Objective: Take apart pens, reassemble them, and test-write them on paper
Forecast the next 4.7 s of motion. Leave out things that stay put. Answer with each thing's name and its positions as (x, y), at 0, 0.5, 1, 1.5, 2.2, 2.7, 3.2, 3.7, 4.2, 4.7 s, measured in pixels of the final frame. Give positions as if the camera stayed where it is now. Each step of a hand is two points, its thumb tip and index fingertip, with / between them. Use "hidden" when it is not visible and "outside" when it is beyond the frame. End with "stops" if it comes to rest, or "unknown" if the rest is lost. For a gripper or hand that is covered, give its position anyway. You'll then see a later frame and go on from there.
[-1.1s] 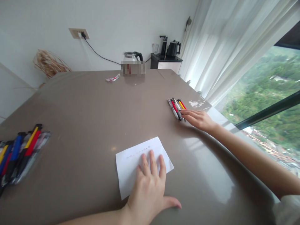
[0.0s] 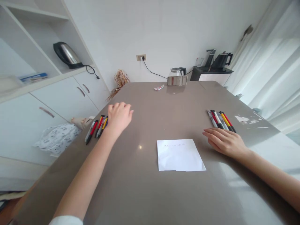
blue pen barrel: (112, 118) (111, 117) (176, 121) (182, 128) (186, 125) (186, 127) (183, 125) (188, 131) (188, 135) (188, 129)
left hand: (134, 112)/(132, 108) (117, 121)/(109, 123) (165, 122)/(164, 120) (170, 131)/(177, 128) (166, 124)/(168, 124) (168, 126)/(165, 132) (167, 123)/(164, 126) (176, 137)/(172, 133) (179, 137)/(172, 143) (178, 134)/(176, 131)
right hand: (210, 140)/(203, 136) (210, 137)/(204, 133) (201, 122)/(193, 127) (189, 128)/(188, 131) (197, 122)/(197, 134) (196, 123)/(197, 134) (194, 125)/(194, 135) (194, 123)/(193, 143) (189, 129)/(191, 143) (192, 125)/(192, 136)

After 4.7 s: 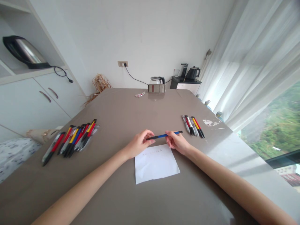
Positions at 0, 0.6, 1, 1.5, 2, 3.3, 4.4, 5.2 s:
black pen grip section: hidden hidden hidden hidden hidden hidden (143, 128) (136, 126)
left hand: (155, 141)/(154, 138) (146, 134)/(146, 141) (149, 137)/(148, 132) (146, 133)/(144, 143) (146, 134)/(145, 135) (146, 134)/(146, 129) (138, 126)/(140, 127) (131, 124)/(133, 124)
right hand: (167, 132)/(168, 142) (168, 130)/(167, 139) (169, 130)/(168, 139) (169, 130)/(168, 140) (170, 129)/(168, 139) (171, 129)/(169, 138) stops

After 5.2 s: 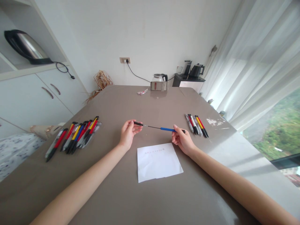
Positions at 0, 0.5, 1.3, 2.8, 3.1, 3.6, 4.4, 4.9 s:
blue pen barrel: (168, 129) (167, 129) (176, 131) (175, 139) (173, 145) (173, 147) stops
black pen grip section: (138, 124) (140, 124) (153, 128) hidden hidden (143, 140) stops
thin ink refill: (154, 127) (154, 128) (162, 130) (159, 133) (159, 136) (159, 135) (156, 138) (155, 136)
small metal spring: (146, 126) (147, 126) hidden (155, 131) (155, 133) (155, 132) (150, 132) (147, 132)
left hand: (133, 121)/(135, 122) (134, 121)/(136, 123) (148, 128)/(148, 128) (146, 132)/(148, 128) (145, 132)/(147, 130) (142, 128)/(147, 125) (148, 136)/(153, 135) (145, 131)/(148, 131)
right hand: (176, 126)/(173, 136) (175, 127)/(168, 133) (174, 131)/(176, 131) (169, 135)/(161, 134) (166, 141)/(158, 137) (166, 143)/(158, 136) (165, 146)/(157, 142) (166, 145)/(158, 142)

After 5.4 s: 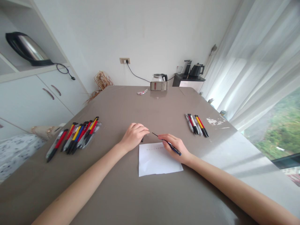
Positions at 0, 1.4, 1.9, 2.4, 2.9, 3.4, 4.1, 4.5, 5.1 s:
blue pen barrel: (172, 147) (171, 146) (171, 146) (170, 147) (170, 148) (169, 150) (174, 142) (173, 141) (163, 131)
thin ink refill: (156, 136) (157, 135) (157, 135) (156, 136) (156, 136) (156, 138) (150, 137) stops
left hand: (145, 133)/(150, 134) (145, 134)/(151, 134) (145, 132)/(150, 129) (142, 134)/(146, 133) (144, 133)/(149, 130) (151, 136)/(154, 136) (147, 133)/(150, 133) stops
right hand: (165, 144)/(158, 140) (165, 143)/(158, 139) (165, 143)/(158, 139) (164, 144)/(157, 140) (164, 145)/(157, 140) (163, 147)/(155, 142) (167, 138)/(163, 138) (166, 136)/(162, 137) (158, 126)/(157, 135)

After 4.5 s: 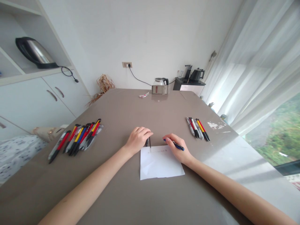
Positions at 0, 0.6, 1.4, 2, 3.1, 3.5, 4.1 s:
blue pen barrel: (175, 144) (165, 135) (160, 132) (160, 131) (158, 127) (161, 127) (158, 123)
thin ink refill: (150, 141) (150, 139) (150, 133) stops
right hand: (168, 139)/(164, 141) (160, 130)/(158, 138) (152, 131)/(158, 139) (153, 131)/(161, 138) (157, 128)/(157, 132) (162, 122)/(156, 120) (160, 124)/(155, 125)

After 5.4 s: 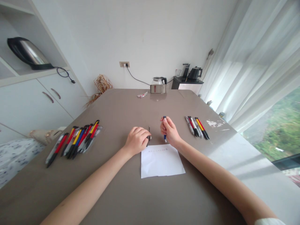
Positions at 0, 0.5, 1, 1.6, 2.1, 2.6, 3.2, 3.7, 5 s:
blue pen barrel: (165, 131) (163, 130) (166, 133) (165, 136) (164, 136) (164, 136) (164, 136) (164, 136) (147, 131)
black pen clicker cap: hidden hidden hidden (162, 124) (166, 127) (168, 134) (168, 133) hidden hidden
right hand: (165, 119)/(162, 122) (164, 119)/(160, 121) (161, 122)/(159, 125) (162, 125)/(165, 132) (166, 129)/(166, 130) (166, 130)/(168, 132) (169, 128)/(172, 130) (166, 137)/(168, 138) (168, 140)/(167, 140)

